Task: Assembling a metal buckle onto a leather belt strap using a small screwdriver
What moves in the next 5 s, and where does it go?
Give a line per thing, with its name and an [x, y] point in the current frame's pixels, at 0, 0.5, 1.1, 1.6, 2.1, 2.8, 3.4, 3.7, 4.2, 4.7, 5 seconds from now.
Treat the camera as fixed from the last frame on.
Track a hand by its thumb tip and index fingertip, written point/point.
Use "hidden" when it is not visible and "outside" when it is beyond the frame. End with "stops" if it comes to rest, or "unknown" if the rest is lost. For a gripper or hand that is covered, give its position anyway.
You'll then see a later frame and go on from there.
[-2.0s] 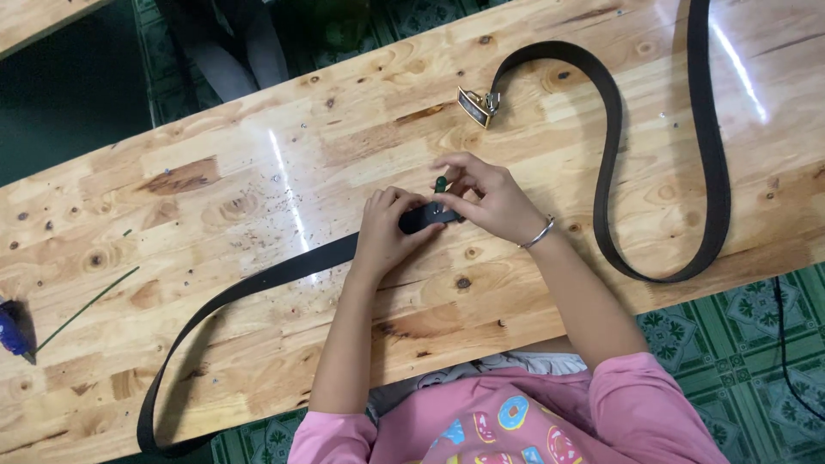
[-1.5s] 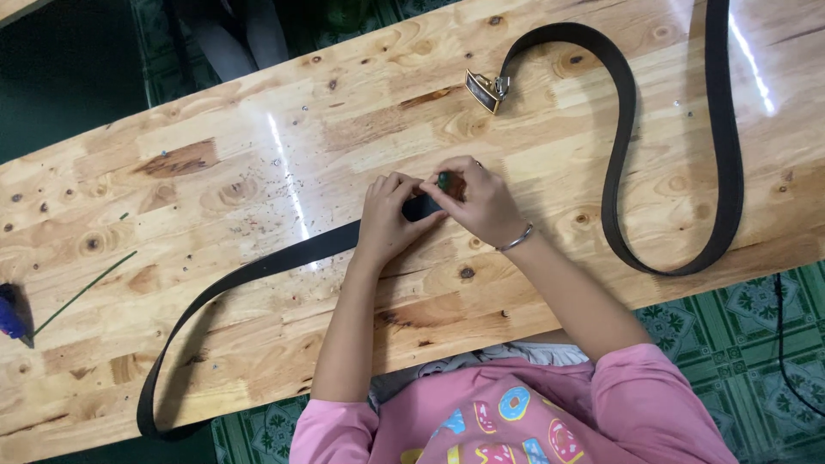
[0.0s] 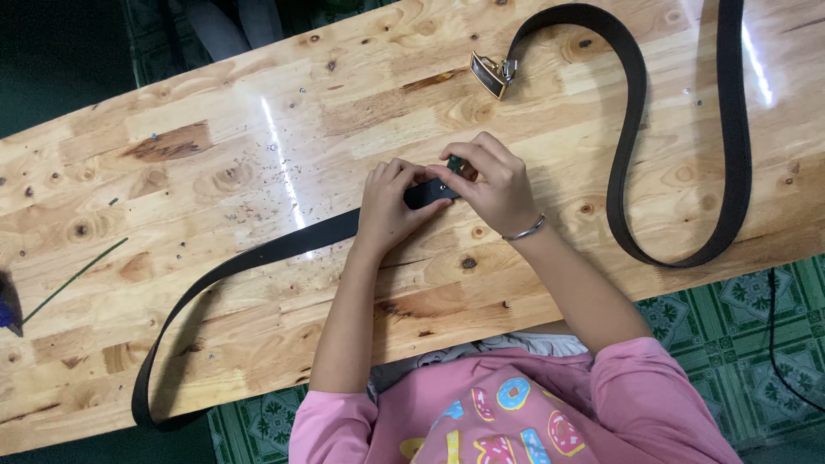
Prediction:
left hand: [447, 205]/[430, 176] [446, 205]/[428, 175] [444, 206]/[430, 178] [443, 207]/[428, 180] [438, 204]/[425, 177] [441, 204]/[419, 182] [443, 203]/[415, 198] [443, 204]/[419, 203] stops
right hand: [436, 165]/[441, 157] [430, 175]/[419, 156] [435, 167]/[431, 145] [439, 165]/[438, 154] [439, 168]/[433, 150] [445, 161]/[435, 146] [443, 169]/[438, 148] [444, 170]/[430, 151] [443, 160]/[446, 145] [452, 160]/[430, 143] [441, 163]/[433, 151]

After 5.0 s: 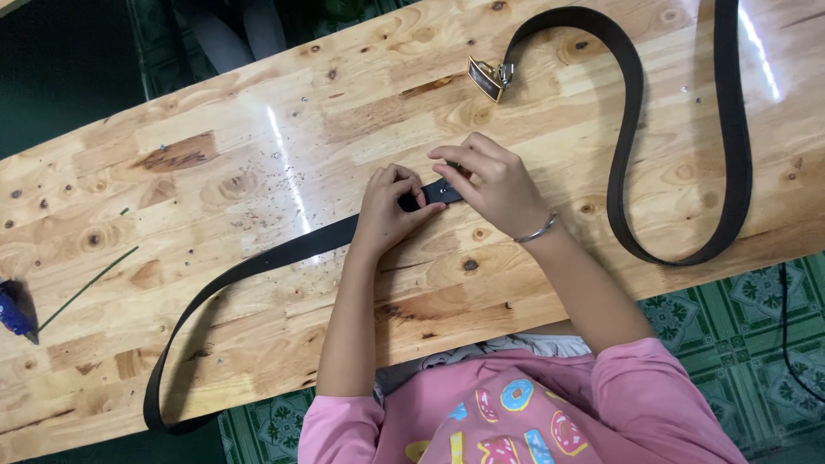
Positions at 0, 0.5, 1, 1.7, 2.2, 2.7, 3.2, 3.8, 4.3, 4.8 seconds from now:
left hand: [443, 207]/[421, 206] [444, 204]/[422, 204] [440, 206]/[420, 203] [440, 206]/[418, 205] [439, 206]/[418, 205] [441, 207]/[421, 196] [441, 206]/[429, 179] [443, 207]/[435, 179] [446, 198]/[438, 173] [448, 188]/[444, 185]
right hand: [438, 166]/[430, 154] [443, 163]/[430, 146] [427, 171]/[409, 146] [432, 167]/[426, 138] [442, 169]/[426, 136] [438, 167]/[429, 152] [440, 166]/[423, 144] [443, 171]/[422, 151] [445, 163]/[440, 142] [503, 141]/[529, 174]

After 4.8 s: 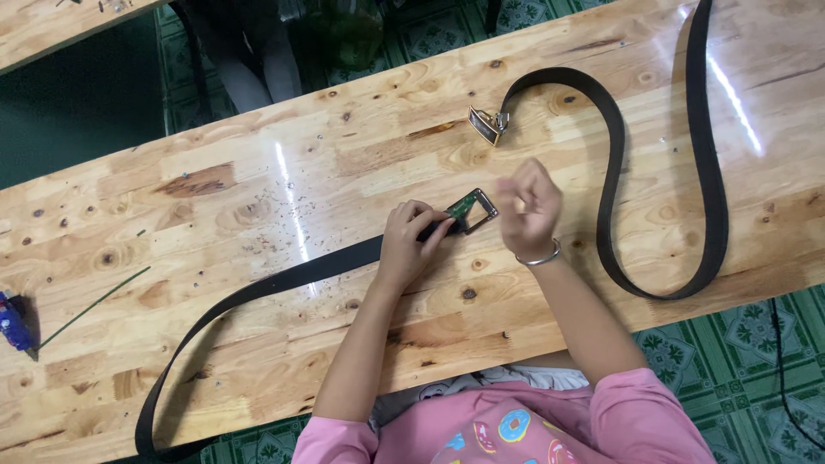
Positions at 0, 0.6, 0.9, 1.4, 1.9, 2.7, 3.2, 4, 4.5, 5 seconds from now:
small green screwdriver: [460, 208] [453, 202] [451, 199] [451, 199] [442, 208] [440, 211] [444, 205] [446, 200] [440, 206] [452, 198]
left hand: [450, 221]/[446, 218] [448, 220]/[446, 217] [447, 219]/[445, 217] [448, 220]/[445, 217] [444, 225]/[440, 217] [399, 197]/[432, 228] [409, 201]/[429, 231] [396, 195]/[424, 220] [406, 202]/[425, 232] [395, 195]/[416, 237]
right hand: [500, 180]/[524, 209] [487, 178]/[489, 218] [516, 169]/[478, 163] [513, 154]/[494, 128] [444, 203]/[426, 194] [444, 209]/[430, 196] [442, 204]/[434, 189] [438, 203]/[432, 190] [442, 209]/[427, 198] [444, 201]/[438, 184]

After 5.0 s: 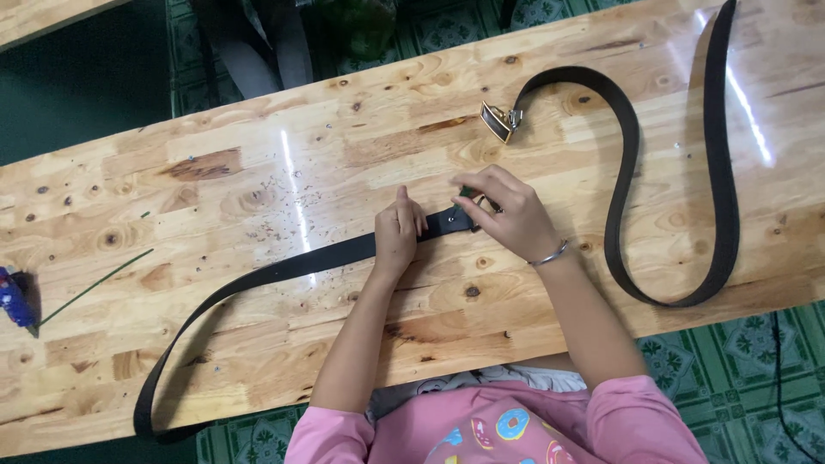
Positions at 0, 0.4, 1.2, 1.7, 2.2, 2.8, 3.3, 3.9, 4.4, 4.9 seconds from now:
small green screwdriver: [464, 195] [463, 196] [452, 206] [453, 199] [455, 204] [460, 202] [459, 203] [461, 193] [460, 203] hidden
left hand: [405, 189]/[423, 233] [387, 188]/[407, 206] [389, 192]/[387, 176] [390, 193]/[387, 176] [390, 194]/[389, 177] [391, 192]/[390, 177] [392, 193]/[391, 177] [447, 215]/[440, 189] [455, 217]/[456, 214] [467, 208]/[465, 199]
right hand: [455, 198]/[450, 180] [458, 198]/[452, 182] [448, 205]/[439, 195] [451, 203]/[437, 184] [457, 203]/[439, 191] [455, 203]/[444, 191] [451, 204]/[443, 196] [454, 197]/[447, 180] [449, 208]/[445, 194] [454, 209]/[450, 203]

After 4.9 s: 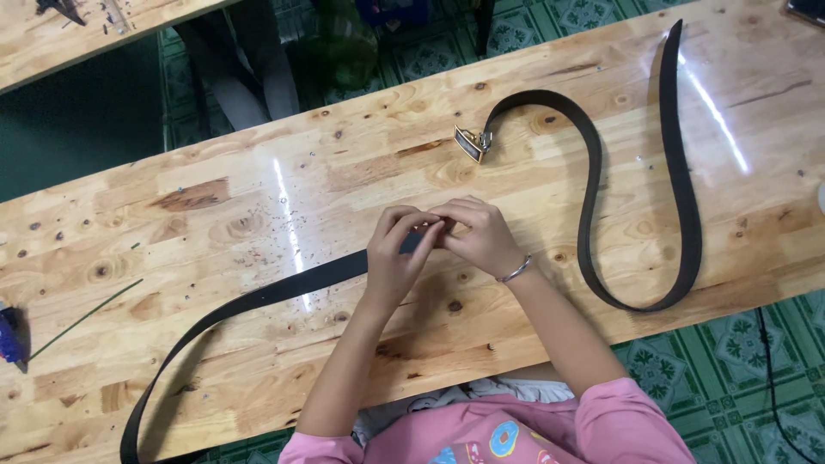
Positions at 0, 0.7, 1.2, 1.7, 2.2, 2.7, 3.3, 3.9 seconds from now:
right hand: [429, 225]/[424, 220] [442, 228]/[416, 204] [439, 227]/[418, 201] [434, 231]/[412, 199] [433, 229]/[410, 202] [424, 228]/[418, 188] [415, 231]/[414, 220] [420, 229]/[421, 218]

